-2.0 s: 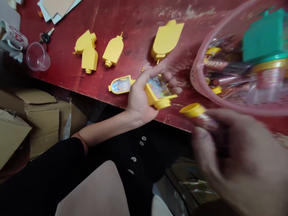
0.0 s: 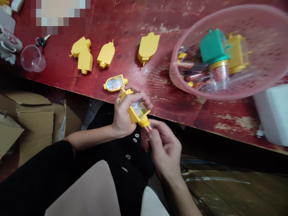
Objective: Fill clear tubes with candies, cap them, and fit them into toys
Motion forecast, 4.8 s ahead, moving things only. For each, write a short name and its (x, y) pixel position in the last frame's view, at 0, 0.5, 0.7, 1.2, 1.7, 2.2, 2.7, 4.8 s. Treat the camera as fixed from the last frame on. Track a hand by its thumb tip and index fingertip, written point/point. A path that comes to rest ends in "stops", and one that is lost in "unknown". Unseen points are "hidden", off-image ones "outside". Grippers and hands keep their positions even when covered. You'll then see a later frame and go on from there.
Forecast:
yellow lantern toy with picture window: (136, 108) (131, 111) (131, 108) (131, 108) (133, 104) (130, 106) (165, 95) (171, 86)
candy tube with yellow cap: (148, 128) (142, 133) (142, 128) (141, 133) (142, 125) (139, 126) (169, 120) (198, 97)
yellow lantern toy shell: (148, 47) (148, 47) (148, 47) (148, 47) (148, 47) (148, 47) (146, 48) (138, 82)
yellow lantern toy shell: (238, 53) (238, 53) (238, 53) (238, 53) (238, 53) (238, 53) (238, 53) outside
left hand: (141, 91)/(134, 92) (141, 96)/(134, 98) (138, 92)/(136, 96) (142, 95)/(134, 96) (145, 94)/(136, 92) (142, 95)/(134, 91) (153, 57)/(146, 46) (141, 78)/(141, 77)
right hand: (147, 130)/(143, 125) (145, 131)/(135, 135) (140, 131)/(136, 130) (145, 126)/(135, 134) (144, 124)/(134, 131) (140, 124)/(132, 130) (163, 115)/(158, 119) (225, 63)/(220, 64)

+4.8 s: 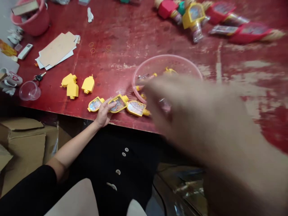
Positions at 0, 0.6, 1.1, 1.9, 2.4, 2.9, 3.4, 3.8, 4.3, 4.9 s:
yellow lantern toy shell: (117, 104) (118, 107) (119, 106) (119, 105) (119, 106) (120, 105) (119, 98) stops
yellow lantern toy shell: (170, 72) (101, 82) (84, 78) stops
clear empty plastic tube: hidden hidden hidden (170, 83) (183, 79) (182, 82) (142, 115) (139, 126) (127, 121) (134, 131)
printed plastic wrapper: hidden hidden hidden hidden (171, 77) (173, 76) (140, 113) (138, 124) (127, 120) (133, 129)
left hand: (117, 102)/(118, 101) (120, 106)/(120, 105) (120, 106)/(120, 105) (120, 106)/(120, 105) (120, 105)/(120, 104) (124, 108)/(121, 100) (147, 120)/(144, 109) (140, 128)/(139, 117) (122, 110)/(127, 113) (134, 132)/(135, 121)
right hand: (148, 97)/(146, 97) (177, 60)/(168, 61) (166, 79)/(166, 76) (163, 92)/(162, 89) (179, 87)/(177, 80) (177, 89)/(182, 78) (145, 123)/(149, 110) (184, 97)/(179, 92) (124, 128)/(123, 127) (134, 137)/(136, 129)

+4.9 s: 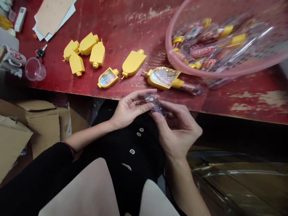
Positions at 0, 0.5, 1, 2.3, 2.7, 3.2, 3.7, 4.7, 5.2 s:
clear empty plastic tube: (155, 105) (151, 123) (144, 128) (149, 127) (151, 125) (152, 122) (147, 120) (141, 114) (146, 116)
printed plastic wrapper: (154, 103) (151, 118) (145, 125) (151, 123) (157, 124) (161, 123) (155, 121) (155, 122) (160, 128)
left hand: (157, 105)/(157, 92) (151, 123)/(157, 110) (150, 127)/(153, 117) (155, 136)/(160, 117) (153, 129)/(156, 112) (152, 125)/(152, 110) (153, 119)/(151, 114) (141, 108)/(149, 108) (144, 109)/(153, 109)
right hand: (155, 113)/(159, 102) (155, 119)/(159, 112) (155, 123)/(153, 127) (156, 123)/(157, 130) (162, 127)/(161, 132) (172, 126)/(157, 125) (149, 121)/(150, 127) (157, 125)/(160, 129) (171, 124)/(172, 131)

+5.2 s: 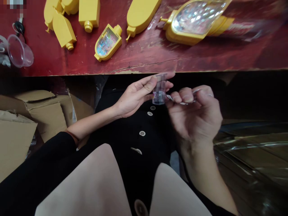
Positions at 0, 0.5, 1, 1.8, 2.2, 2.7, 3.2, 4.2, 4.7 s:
clear empty plastic tube: (159, 89) (157, 90) (157, 92) (151, 92) (156, 93) (143, 65) (143, 55) (141, 57) (140, 48)
printed plastic wrapper: (179, 100) (176, 108) (173, 110) (158, 103) (175, 105) (179, 101) hidden hidden hidden
left hand: (156, 79)/(169, 76) (154, 82)/(165, 76) (152, 81)/(163, 80) (147, 78)/(168, 77) (156, 83)/(167, 79) (133, 63)/(145, 42) (138, 44)/(143, 36) (139, 45)/(141, 41) (135, 33)/(139, 28)
right hand: (200, 92)/(197, 103) (186, 98)/(189, 107) (177, 104)/(180, 115) (171, 105)/(164, 103) (165, 98)/(164, 105) (188, 106)/(187, 107) unknown

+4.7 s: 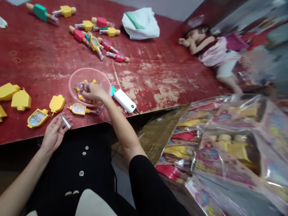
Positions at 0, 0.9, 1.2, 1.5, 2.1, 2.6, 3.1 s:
clear empty plastic tube: (66, 122) (68, 125) (68, 122) (68, 120) (69, 115) (79, 109) (80, 108)
candy tube with yellow cap: (85, 92) (98, 90) (100, 93) (94, 111) (58, 130) (69, 132) (80, 135)
left hand: (61, 117)/(63, 114) (64, 120)/(65, 118) (73, 113)/(69, 106) (77, 119)/(78, 113) (59, 127)/(58, 127) (67, 128)/(72, 127) (81, 139)/(83, 132)
right hand: (83, 93)/(85, 93) (102, 84)/(101, 87) (106, 89)/(108, 91) (98, 114)/(96, 113) (65, 122)/(72, 121) (85, 114)/(84, 110) (84, 135)/(82, 129)

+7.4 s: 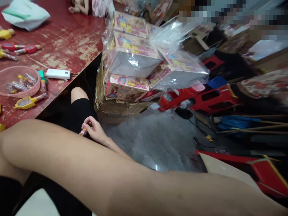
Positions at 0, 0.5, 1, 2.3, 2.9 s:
candy tube with yellow cap: (84, 131) (76, 126) hidden (65, 117) (66, 119)
right hand: (83, 124)/(84, 125) (75, 115)/(76, 117) unknown

